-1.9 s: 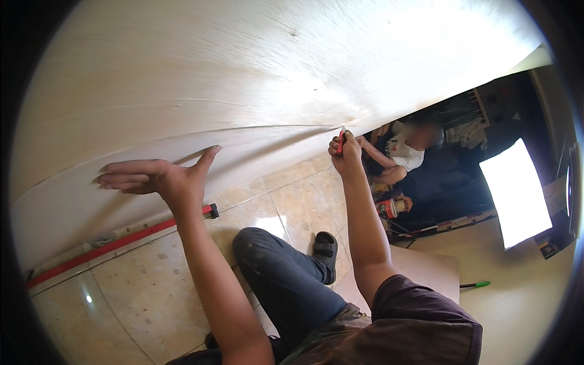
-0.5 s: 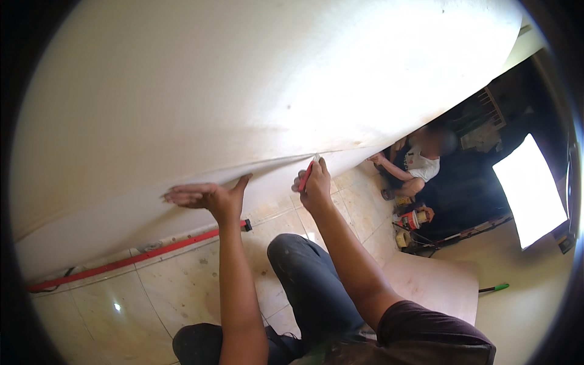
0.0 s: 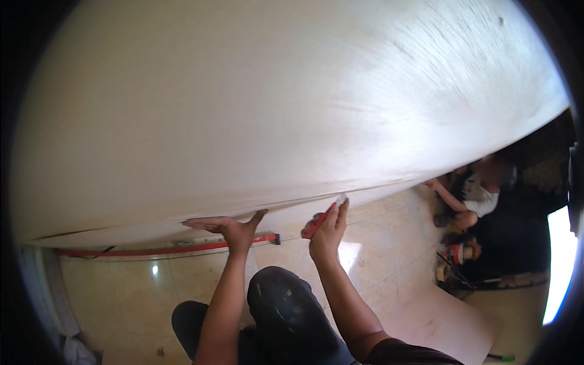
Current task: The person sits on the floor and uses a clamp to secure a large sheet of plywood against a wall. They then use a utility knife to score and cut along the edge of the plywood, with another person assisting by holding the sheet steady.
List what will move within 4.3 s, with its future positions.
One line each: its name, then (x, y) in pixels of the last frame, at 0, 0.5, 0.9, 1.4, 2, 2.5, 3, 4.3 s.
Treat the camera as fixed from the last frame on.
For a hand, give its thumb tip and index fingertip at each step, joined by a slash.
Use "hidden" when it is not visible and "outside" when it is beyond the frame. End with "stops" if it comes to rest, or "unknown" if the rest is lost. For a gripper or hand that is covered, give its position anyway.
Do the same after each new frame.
red utility knife: (324, 217) (331, 214) (340, 209) (319, 212) (289, 215) (288, 221) (292, 218) (238, 223)
left hand: (264, 208)/(193, 219) (269, 205)/(199, 216) (272, 207)/(206, 213) (275, 201)/(211, 206) (276, 202)/(213, 206) (239, 212)/(185, 210) (154, 223)/(104, 223) (163, 224)/(108, 221)
right hand: (336, 204)/(344, 198) (341, 203)/(351, 195) (346, 200)/(356, 192) (328, 200)/(325, 200) (295, 207)/(305, 195) (299, 205)/(294, 205) (296, 206)/(295, 209) (244, 213)/(250, 203)

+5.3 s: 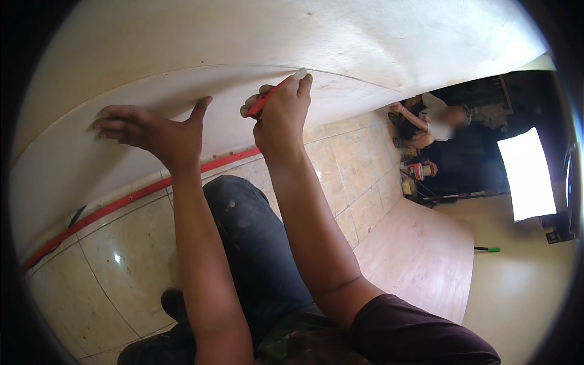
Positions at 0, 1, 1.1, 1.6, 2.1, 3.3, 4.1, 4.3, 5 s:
red utility knife: (269, 96) (208, 104) (206, 102) (211, 143) (28, 196) hidden (38, 147) (50, 137) (115, 103)
left hand: (208, 95)/(104, 111) (195, 92)/(108, 107) (194, 90)/(109, 107) (202, 102)/(117, 106) (97, 125)/(56, 151) (81, 112)/(41, 145) (70, 115)/(27, 158) (77, 113)/(25, 165) (115, 108)/(49, 146)
right hand: (292, 76)/(303, 75) (241, 74)/(260, 70) (240, 75)/(259, 71) (202, 135)/(228, 92) (43, 199)/(23, 182) unknown

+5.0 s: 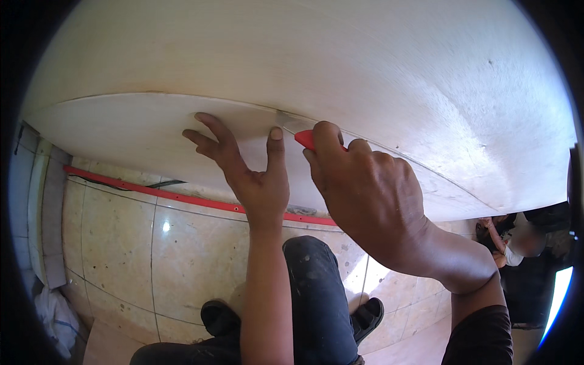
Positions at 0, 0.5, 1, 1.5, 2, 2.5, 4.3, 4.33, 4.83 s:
red utility knife: (308, 139) (310, 140) (382, 164) (381, 164) (413, 177) (435, 185) (303, 134) (303, 134) (311, 139)
left hand: (292, 136)/(196, 118) (301, 138)/(200, 116) (310, 135)/(198, 116) (347, 152)/(233, 122) (337, 145)/(223, 124) (329, 142)/(221, 122) (317, 133)/(241, 119) stops
right hand: (316, 153)/(338, 152) (340, 163)/(346, 148) (387, 175)/(400, 178) (391, 175)/(404, 175) (420, 186)/(429, 185) (437, 195)/(445, 192) (311, 147)/(332, 141) (311, 147)/(332, 142) (318, 151)/(339, 149)

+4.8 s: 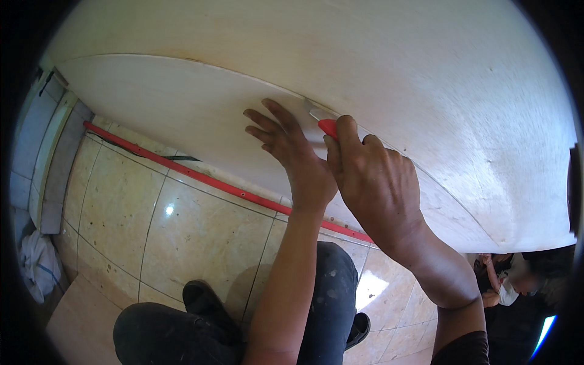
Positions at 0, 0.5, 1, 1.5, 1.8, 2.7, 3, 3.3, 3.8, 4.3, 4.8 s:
red utility knife: (329, 128) (335, 129) (368, 148) (390, 161) (406, 173) (426, 187) (425, 188) (432, 193) (436, 198) (437, 233) (266, 129)
left hand: (336, 130)/(264, 104) (339, 133)/(266, 105) (359, 147)/(264, 103) stops
right hand: (333, 140)/(354, 142) (341, 142)/(360, 143) (371, 160)/(389, 160) (393, 172)/(405, 173) (409, 183)/(419, 184) (426, 197)/(435, 198) (426, 198)/(434, 197) (431, 200)/(440, 204) (436, 207)/(444, 206) (429, 234)/(441, 224) (270, 147)/(295, 133)

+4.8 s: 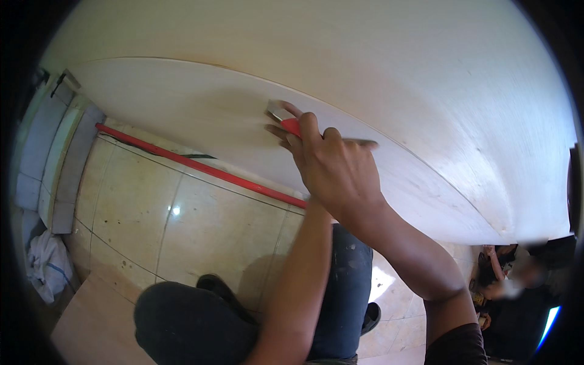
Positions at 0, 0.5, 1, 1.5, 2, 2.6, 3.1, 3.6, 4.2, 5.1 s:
red utility knife: (294, 126) (254, 86) (257, 83) (285, 94) (327, 114) (372, 137) (408, 163) (434, 183) (452, 200) (464, 210)
left hand: (369, 140)/(291, 108) (377, 131)/(301, 97) unknown
right hand: (298, 140)/(318, 129) (253, 95)/(272, 95) (256, 92)/(279, 97) (282, 107)/(304, 109) (329, 121)/(343, 123) (375, 146)/(385, 147) (406, 169)/(417, 170) (431, 188)/(441, 188) (451, 205)/(458, 203) (464, 216)/(470, 211)

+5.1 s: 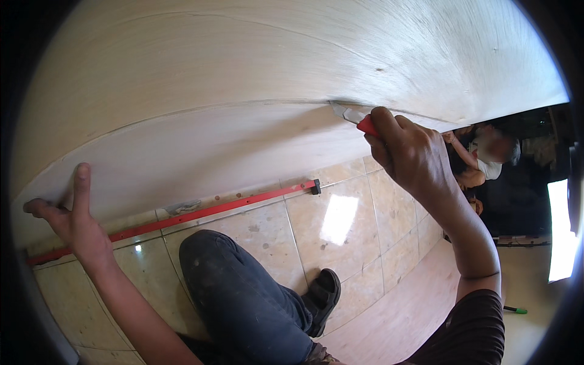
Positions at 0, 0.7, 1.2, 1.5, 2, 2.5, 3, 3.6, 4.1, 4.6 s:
red utility knife: (368, 125) (402, 127) (414, 124) (424, 171) (204, 107) (203, 114) (231, 123) hidden hidden hidden
left hand: (80, 163)/(38, 189) (74, 168)/(43, 174) (81, 163)/(34, 193) (122, 162)/(35, 203) (106, 188)/(43, 194) unknown
right hand: (371, 135)/(379, 123) (401, 135)/(410, 129) (420, 131)/(423, 127) (421, 171)/(418, 160) (159, 113)/(177, 98) (170, 120)/(183, 115) (204, 116)/(223, 115) unknown

